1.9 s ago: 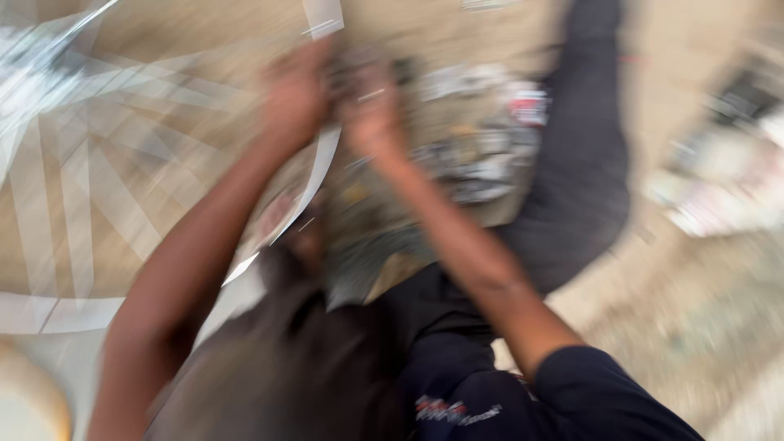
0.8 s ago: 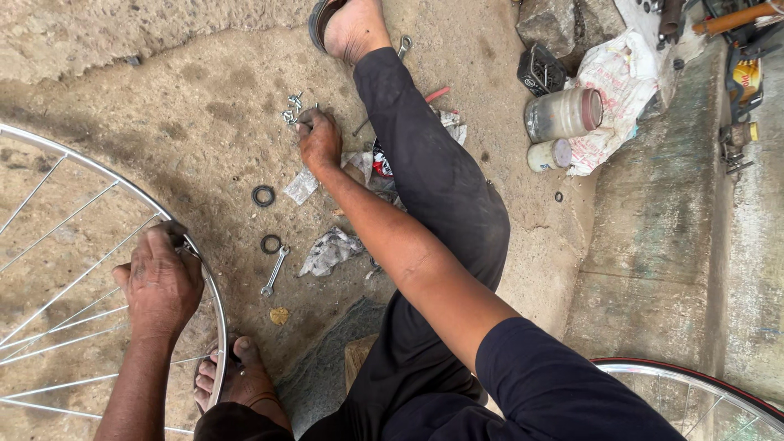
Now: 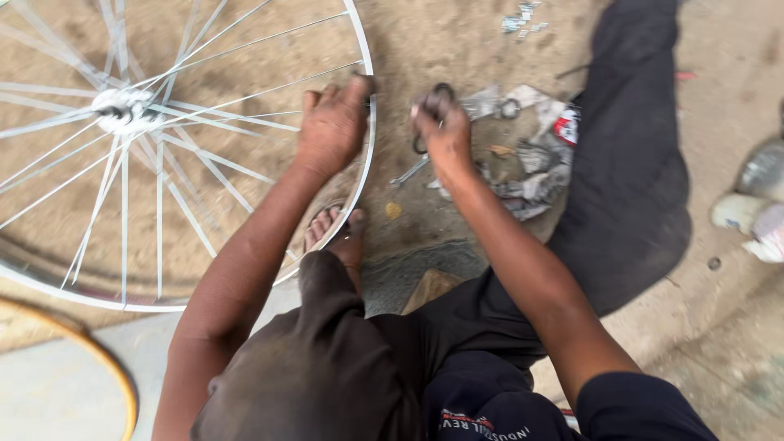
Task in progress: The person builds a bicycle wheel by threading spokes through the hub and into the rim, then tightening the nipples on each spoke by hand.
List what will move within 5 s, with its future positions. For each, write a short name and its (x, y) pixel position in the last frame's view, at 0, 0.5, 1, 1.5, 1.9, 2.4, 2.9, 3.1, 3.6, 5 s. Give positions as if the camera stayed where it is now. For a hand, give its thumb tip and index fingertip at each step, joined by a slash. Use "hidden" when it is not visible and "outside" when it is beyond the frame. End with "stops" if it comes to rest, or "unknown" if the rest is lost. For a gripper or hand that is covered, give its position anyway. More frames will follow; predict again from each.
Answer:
silver spoked bicycle wheel: (125, 111) (190, 75) (193, 78) (204, 98) (197, 92) (190, 89) (189, 88) (193, 86) (190, 97) (177, 97)
left hand: (358, 114)/(364, 97) (385, 156)/(390, 149) (380, 165)/(386, 161) (376, 171)/(386, 165) (387, 175)/(393, 153) (398, 170)/(397, 154) (398, 177)/(397, 146) (398, 167)/(397, 145) (390, 177)/(393, 159) (194, 126)/(128, 93)
right hand: (418, 110)/(417, 104) (406, 170)/(404, 163) (405, 170)/(405, 165) (408, 174)/(407, 166) (395, 177)/(400, 169) (397, 177)/(399, 170) (398, 175)/(401, 164) (401, 168)/(405, 161) (424, 147)/(428, 142) (509, 42)/(508, 39)

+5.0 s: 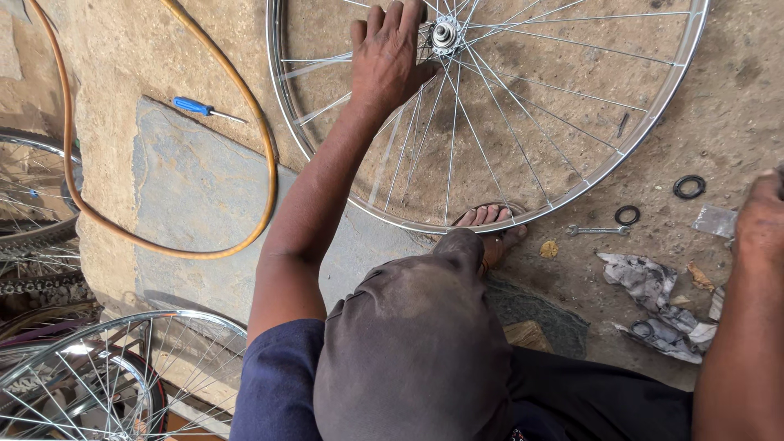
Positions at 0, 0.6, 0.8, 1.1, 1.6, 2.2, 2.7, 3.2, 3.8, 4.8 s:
silver spoked bicycle wheel: (446, 36) (447, 20) (463, 25) (463, 22) (461, 22) (467, 28) stops
left hand: (435, 65)/(418, 10) (457, 53)/(439, 40) (457, 54)/(454, 58) (455, 63)/(456, 74) (425, 57)/(420, 38) (422, 51)/(414, 42) (482, 99)/(486, 64) (566, 175)/(564, 175) (562, 173)/(570, 175) (547, 173)/(564, 166)
right hand: (763, 172)/(764, 169) (668, 105)/(676, 101) (692, 69)/(697, 63) (527, 134)/(531, 128) (491, 159)/(488, 149) (499, 161)/(498, 152) (506, 199)/(505, 195) (595, 200)/(598, 194) (588, 197)/(592, 192) (576, 199)/(587, 191)

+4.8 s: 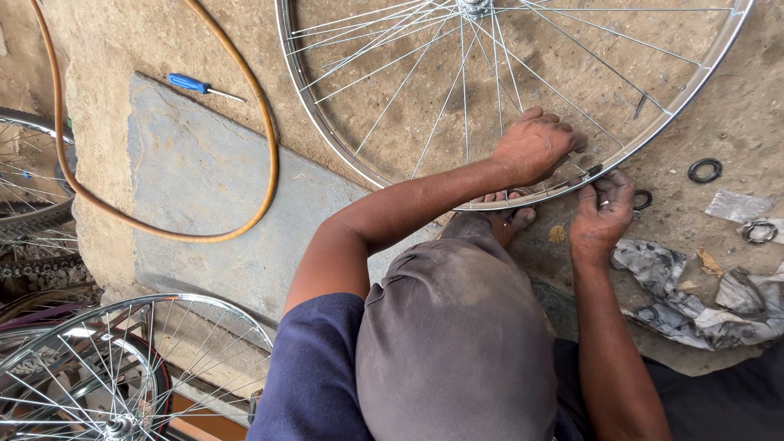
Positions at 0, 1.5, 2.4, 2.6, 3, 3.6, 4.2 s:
silver spoked bicycle wheel: (474, 6) (499, 18) outside outside outside (456, 11) (440, 9)
left hand: (556, 155)/(574, 148) (549, 145)/(564, 123) outside outside outside outside (434, 4)/outside
right hand: (587, 183)/(598, 174) (565, 171)/(573, 160) (562, 167)/(575, 153) (559, 172)/(559, 164) (570, 188)/(576, 183) (637, 159)/(625, 148) (679, 137)/(687, 122)

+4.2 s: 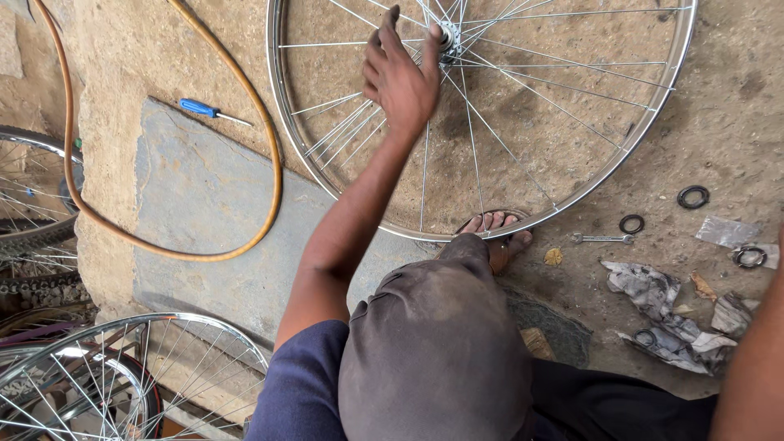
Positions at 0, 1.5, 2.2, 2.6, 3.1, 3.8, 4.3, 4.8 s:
left hand: (440, 38)/(400, 14) (614, 106)/(628, 43) (583, 175)/(591, 166) (581, 175)/(591, 169) (592, 177)/(611, 159) (591, 176)/(602, 160) (595, 175)/(616, 149) (590, 173)/(606, 153)
right hand: (674, 161)/(682, 147) (606, 191)/(607, 182) (604, 185)/(608, 179) (598, 186)/(606, 181) (589, 195)/(598, 173) (587, 194)/(593, 175) (583, 196)/(591, 176) (580, 195)/(590, 177)

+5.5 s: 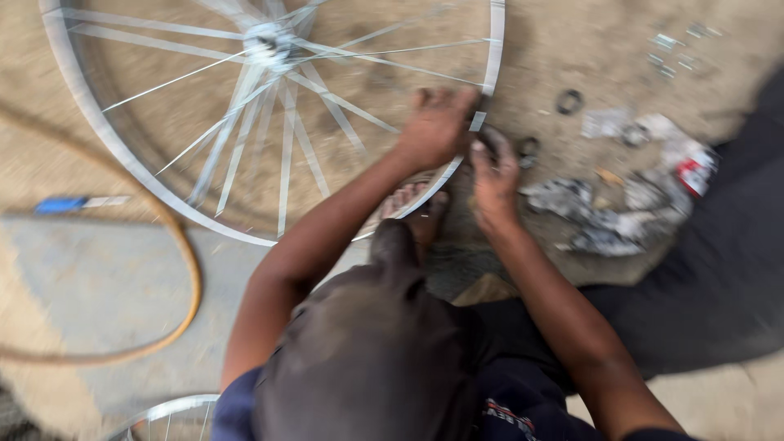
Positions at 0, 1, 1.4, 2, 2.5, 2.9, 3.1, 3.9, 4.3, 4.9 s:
silver spoked bicycle wheel: (270, 48) (269, 53) (266, 60) (258, 57) (280, 52) (272, 50) (278, 52) (284, 59) (286, 62) (288, 66)
left hand: (470, 136)/(472, 97) (463, 127)/(468, 108) (321, 120)/(293, 96) (281, 104)/(283, 105) (292, 100)/(253, 74) (305, 105)/(270, 84) (318, 101)/(295, 87) (276, 85)/(268, 85) (345, 109)/(304, 80) (449, 142)/(445, 133)
right hand: (477, 144)/(481, 127) (655, 60)/(665, 52) (543, 112)/(543, 108) (476, 122)/(473, 127) (511, 89)/(507, 85) (498, 120)/(494, 112) (495, 119)/(494, 111) (496, 127)/(492, 121) (491, 133)/(489, 125) (487, 142)/(491, 134)

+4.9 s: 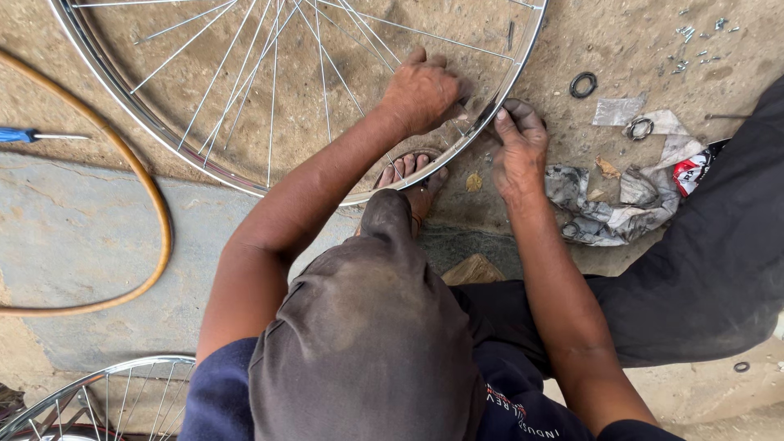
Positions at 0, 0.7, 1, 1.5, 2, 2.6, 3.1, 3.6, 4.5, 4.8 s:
silver spoked bicycle wheel: (294, 5) (288, 2) (291, 5) (290, 11) (288, 13) outside outside outside outside outside
left hand: (461, 111)/(457, 101) (467, 97)/(479, 95) (468, 95)/(482, 92) (468, 95)/(482, 92) (463, 94)/(480, 91) (487, 100)/(498, 72) (474, 99)/(482, 68) (491, 91)/(500, 69) stops
right hand: (500, 114)/(505, 106) (495, 108)/(502, 100) (493, 111)/(498, 102) (492, 106)/(499, 99) (494, 104)/(498, 99) (492, 108)/(495, 99) (649, 54)/(664, 47) (642, 52)/(652, 46) (512, 108)/(522, 101) (514, 112)/(524, 105)

